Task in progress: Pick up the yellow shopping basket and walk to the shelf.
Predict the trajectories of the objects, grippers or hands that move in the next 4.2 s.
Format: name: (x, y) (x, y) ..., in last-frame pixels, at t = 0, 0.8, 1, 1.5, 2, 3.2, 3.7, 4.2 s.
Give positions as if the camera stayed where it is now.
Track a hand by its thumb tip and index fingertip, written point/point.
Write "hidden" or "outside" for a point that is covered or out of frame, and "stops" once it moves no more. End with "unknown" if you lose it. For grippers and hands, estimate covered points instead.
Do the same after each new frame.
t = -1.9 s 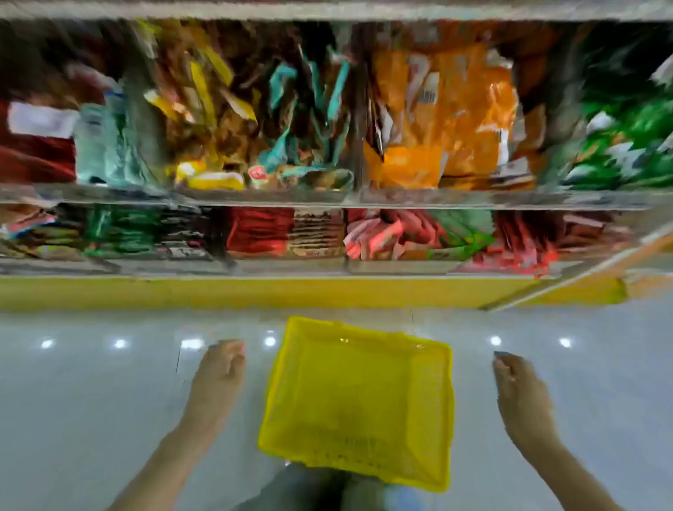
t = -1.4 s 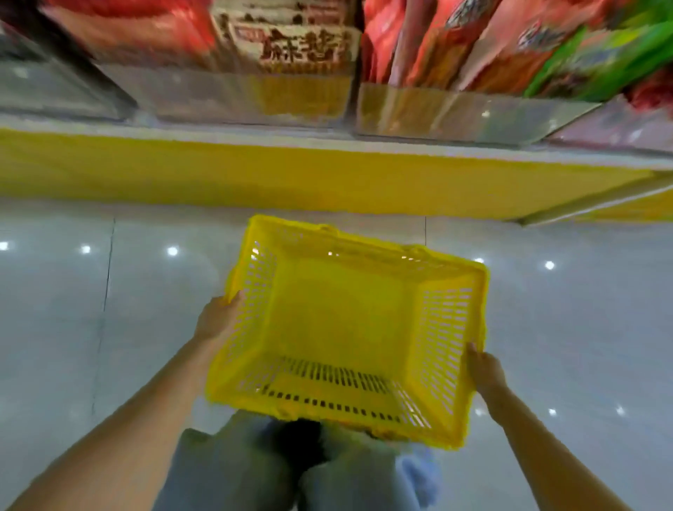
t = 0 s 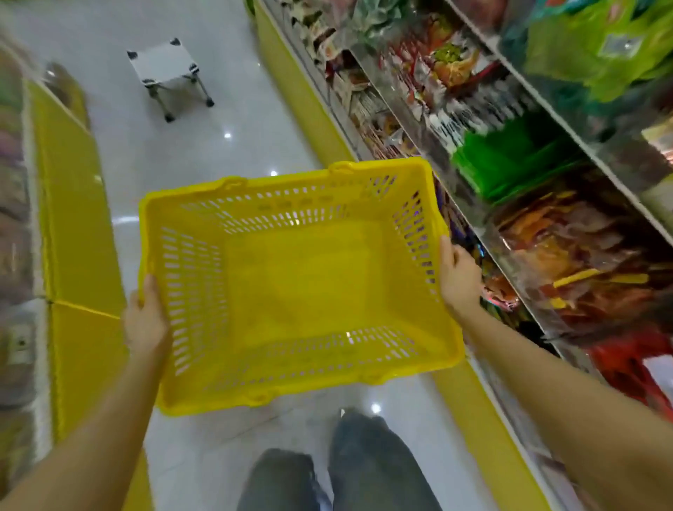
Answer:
yellow shopping basket: (300, 284) (196, 58) (187, 25) outside outside outside outside (207, 10)
left hand: (144, 276)/(155, 293) (80, 70)/(99, 97) (80, 40)/(98, 70) outside/(66, 1) outside outside outside outside
right hand: (443, 237)/(439, 264) (300, 17)/(304, 41) outside/(282, 4) outside outside outside outside (237, 27)/(234, 39)

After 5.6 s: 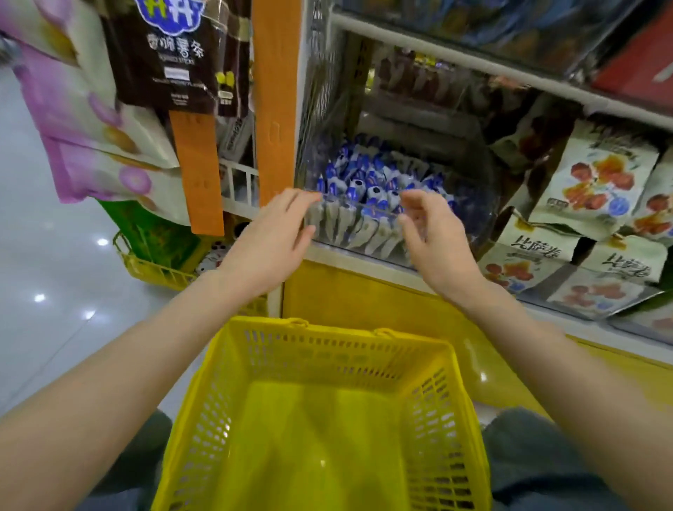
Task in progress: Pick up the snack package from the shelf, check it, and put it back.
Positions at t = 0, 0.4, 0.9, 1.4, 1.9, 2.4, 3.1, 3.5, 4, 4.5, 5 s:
blue and white cookie packet: hidden (325, 188) (352, 151) (346, 336) (339, 356) (348, 324) (352, 358) (341, 317) (350, 317) (355, 334) (347, 339)
left hand: (317, 223)/(322, 189) (317, 219)/(331, 195) (325, 231)/(329, 207) (352, 335)/(346, 321) (341, 316)/(337, 334) (329, 315)/(327, 310) (345, 330)/(345, 332) (329, 303)/(348, 321) (336, 318)/(335, 293) (338, 328)/(346, 300) (341, 322)/(335, 311)
right hand: (398, 213)/(397, 191) (316, 179)/(320, 177) (381, 125)/(377, 130) (368, 303)/(357, 305) (344, 333)/(343, 336) (360, 339)/(362, 327) (350, 333)/(353, 333) (345, 352)/(343, 349) (354, 323)/(348, 320) (342, 336)/(345, 325) (333, 345)/(342, 332)

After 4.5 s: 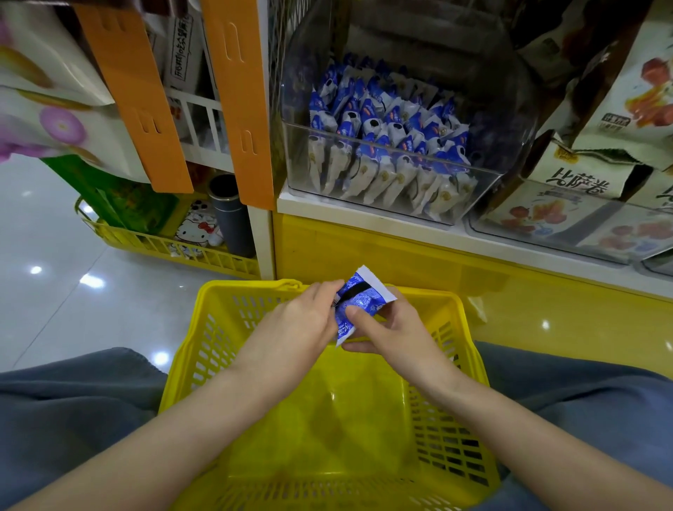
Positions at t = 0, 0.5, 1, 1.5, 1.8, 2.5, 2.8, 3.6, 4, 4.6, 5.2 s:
blue and white cookie packet: (357, 303) (349, 310) (339, 302) (358, 291) (359, 287) (277, 199) (265, 190) (307, 225) (310, 184) (317, 141) (302, 150)
blue and white cookie packet: hidden hidden hidden hidden hidden hidden (327, 142) (340, 217) (286, 234) (248, 202) (292, 232)
left hand: (337, 299)/(345, 265) (341, 292)/(333, 279) (322, 275)/(335, 294) (361, 304)/(364, 284) (362, 281)/(363, 271) (268, 184)/(278, 187) (256, 177)/(264, 174) (292, 212)/(297, 188) (283, 204)/(301, 203) (236, 188)/(242, 177) (292, 222)/(282, 206)
right hand: (343, 308)/(346, 293) (333, 319)/(343, 302) (343, 295)/(338, 275) (368, 270)/(363, 276) (377, 254)/(383, 272) (298, 122)/(325, 127) (315, 121)/(329, 124) (333, 172)/(323, 178) (318, 160)/(310, 163) (306, 121)/(325, 128) (316, 100)/(307, 100)

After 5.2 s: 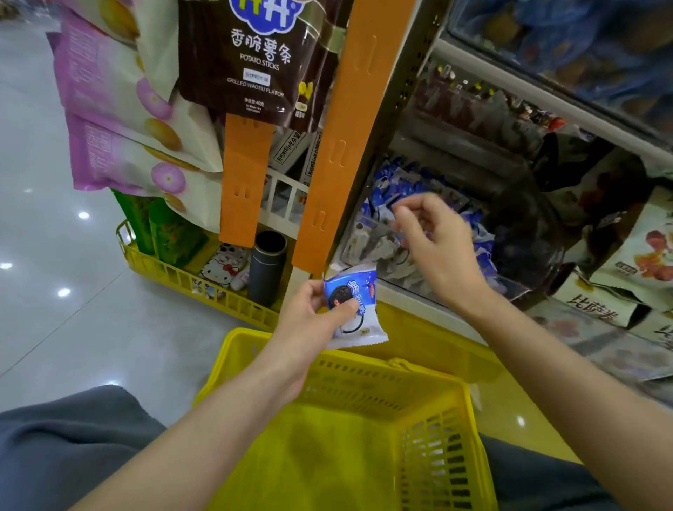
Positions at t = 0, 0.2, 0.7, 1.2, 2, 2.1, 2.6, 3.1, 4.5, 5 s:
blue and white cookie packet: (353, 308) (373, 352) (390, 402) (392, 367) (388, 412) (392, 413) (388, 362) (402, 371) (392, 381) (387, 376)
left hand: (358, 300)/(346, 282) (376, 348)/(370, 322) (393, 359)/(385, 378) (389, 372)/(378, 351) (385, 373)/(388, 384) (386, 372)/(390, 381) (374, 341)/(392, 367) (395, 367)/(398, 348) (381, 367)/(375, 365) (382, 347)/(375, 358)
right hand: (398, 208)/(391, 207) (380, 317)/(376, 317) (393, 375)/(394, 377) (415, 368)/(422, 366) (386, 374)/(393, 380) (388, 376)/(393, 380) (398, 381)/(398, 379) (405, 374)/(395, 356) (375, 385)/(393, 377) (371, 387)/(394, 372)

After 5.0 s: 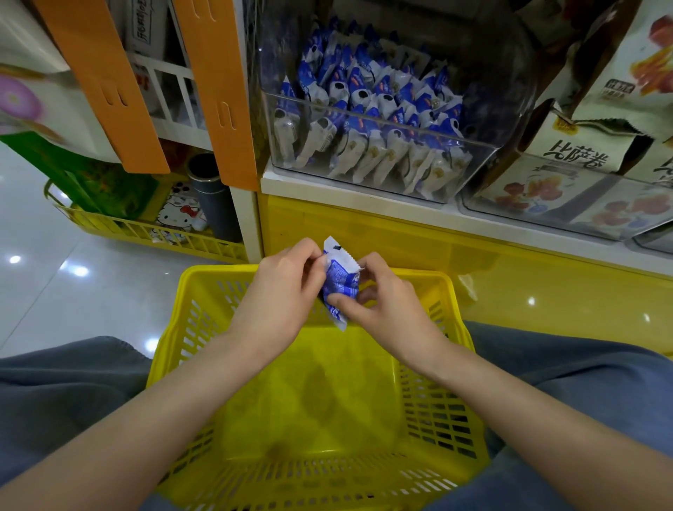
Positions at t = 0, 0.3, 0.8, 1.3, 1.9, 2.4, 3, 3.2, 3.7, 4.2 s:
blue and white cookie packet: (339, 282) (332, 264) (333, 280) (298, 212) (284, 187) (276, 164) (332, 224) (338, 204) (311, 82) (303, 122)
blue and white cookie packet: hidden hidden hidden hidden (353, 128) (348, 80) (357, 221) (304, 222) (294, 206) (296, 200)
left hand: (327, 252)/(322, 266) (345, 271)/(340, 253) (333, 267)/(343, 251) (298, 200)/(306, 191) (292, 187)/(288, 174) (280, 164)/(283, 159) (336, 223)/(342, 217) (327, 206)/(328, 211) (286, 189)/(290, 192) (290, 180)/(291, 182)
right hand: (324, 297)/(347, 277) (329, 293)/(334, 264) (349, 241)/(340, 254) (367, 66)/(348, 60) (335, 99)/(348, 115) (385, 22)/(381, 25) (351, 187)/(341, 202) (352, 177)/(350, 192) (323, 54)/(339, 71) (301, 102)/(308, 94)

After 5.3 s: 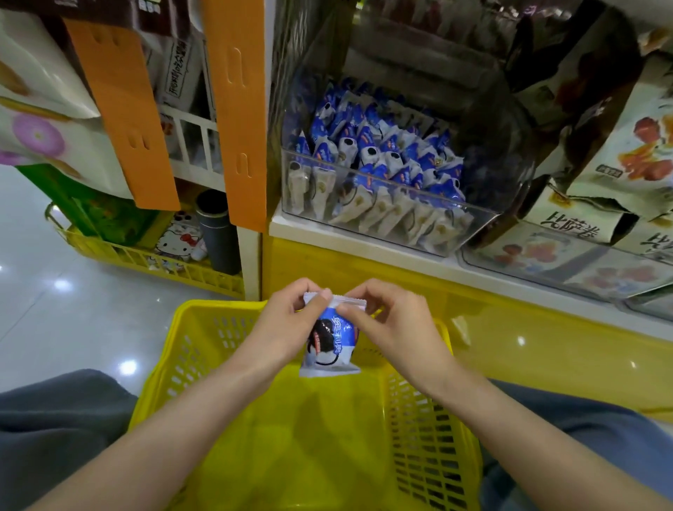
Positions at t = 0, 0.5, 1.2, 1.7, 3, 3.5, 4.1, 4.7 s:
blue and white cookie packet: (331, 335) (347, 288) (340, 353) (331, 341) (348, 300) (350, 304) (342, 309) (337, 326)
left hand: (331, 289)/(329, 306) (337, 302)/(329, 280) (340, 308)/(340, 313) (333, 295)/(336, 302) (345, 319)/(340, 291) (337, 315)/(338, 296) (324, 302)/(317, 297) (333, 305)/(318, 306)
right hand: (336, 304)/(339, 306) (374, 280)/(373, 286) (334, 307)/(339, 306) (340, 306)/(340, 305) (344, 297)/(346, 287) (344, 300)/(351, 290) (326, 318)/(352, 307) (320, 338)/(345, 319)

